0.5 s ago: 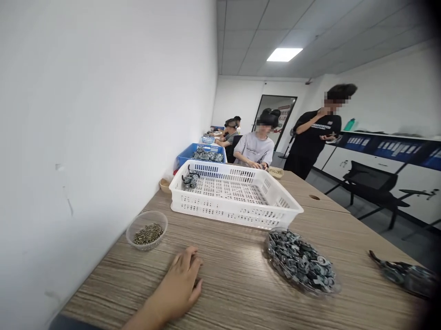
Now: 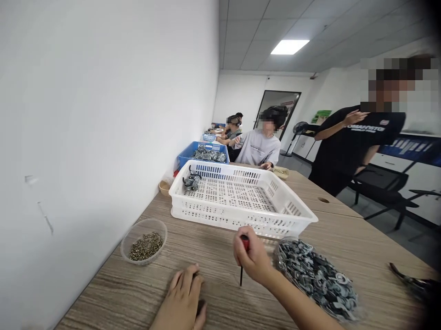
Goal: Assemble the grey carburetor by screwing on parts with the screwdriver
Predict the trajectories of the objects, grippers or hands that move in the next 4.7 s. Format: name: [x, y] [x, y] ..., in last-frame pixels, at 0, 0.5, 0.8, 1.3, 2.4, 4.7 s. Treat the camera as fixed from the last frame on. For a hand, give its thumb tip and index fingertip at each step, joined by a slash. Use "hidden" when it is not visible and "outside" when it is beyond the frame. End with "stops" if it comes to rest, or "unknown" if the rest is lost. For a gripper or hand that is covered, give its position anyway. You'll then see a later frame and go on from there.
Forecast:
red-handled screwdriver: [243, 257] [212, 263] [213, 260] [213, 261] stops
grey carburetor: [194, 182] [194, 182] [194, 182] [194, 182] hidden [209, 191]
left hand: [195, 300]/[204, 284] [194, 288]/[201, 273] [195, 286]/[203, 271] [195, 259]/[191, 244] [208, 175]/[202, 171] [216, 187]/[208, 184]
right hand: [238, 238]/[238, 241] [213, 268]/[212, 262] [213, 268]/[209, 256] [213, 268]/[210, 258] [212, 270]/[213, 259] [212, 273]/[211, 260]

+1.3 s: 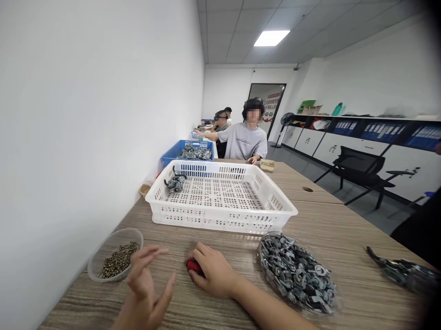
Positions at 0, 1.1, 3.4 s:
grey carburetor: [178, 182] hidden [194, 191]
left hand: [165, 271]/[156, 257] [191, 175]/[186, 171] [200, 187]/[193, 183]

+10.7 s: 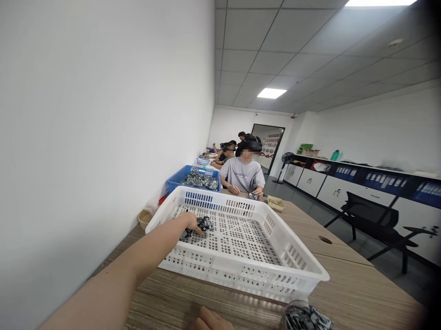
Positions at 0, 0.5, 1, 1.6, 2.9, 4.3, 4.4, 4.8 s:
red-handled screwdriver: hidden hidden hidden outside [223, 308] [221, 302] stops
grey carburetor: [203, 225] [206, 223] [209, 222] [223, 208] outside outside outside outside
grey carburetor: hidden hidden hidden hidden outside [145, 302] [145, 303] [150, 301]

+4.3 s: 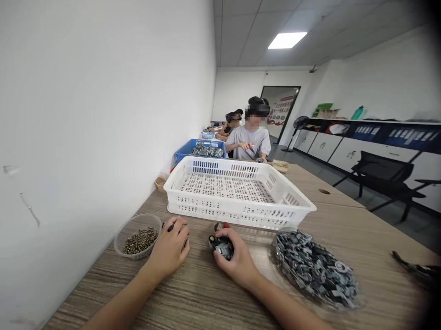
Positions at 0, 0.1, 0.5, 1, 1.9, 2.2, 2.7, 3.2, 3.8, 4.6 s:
grey carburetor: [172, 229] [173, 229] [175, 229] [190, 245] stops
left hand: [185, 239]/[188, 237] [184, 239]/[188, 237] [175, 240]/[185, 239] [195, 242]/[190, 238] [180, 232]/[173, 240] [149, 229]/[148, 226] [152, 249]/[158, 236] [159, 231]/[158, 235] [156, 223]/[153, 227] [153, 226]/[150, 228]
right hand: [217, 254]/[215, 240] [219, 252]/[218, 240] [221, 246]/[220, 237] [218, 250]/[220, 235] [222, 254]/[218, 239] [222, 254]/[218, 240] [221, 253]/[218, 241] [222, 255]/[218, 242] [220, 268]/[216, 243] [224, 259]/[221, 242]

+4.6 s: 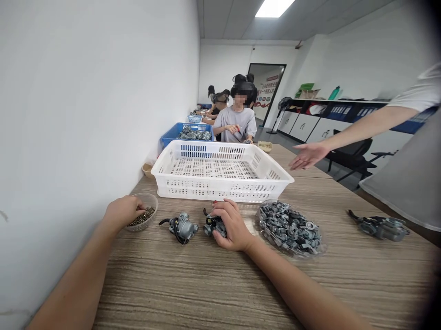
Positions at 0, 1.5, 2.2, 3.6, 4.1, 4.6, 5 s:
small black O-ring: hidden hidden hidden hidden [375, 197] outside outside
left hand: [143, 211]/[141, 213] [172, 210]/[177, 208] [201, 238]/[201, 240] [190, 225]/[196, 224] [186, 221]/[191, 221] [201, 255]/[214, 260] [224, 299]/[233, 294]
right hand: [214, 231]/[211, 217] [232, 187]/[235, 181] [191, 205]/[192, 209] unknown

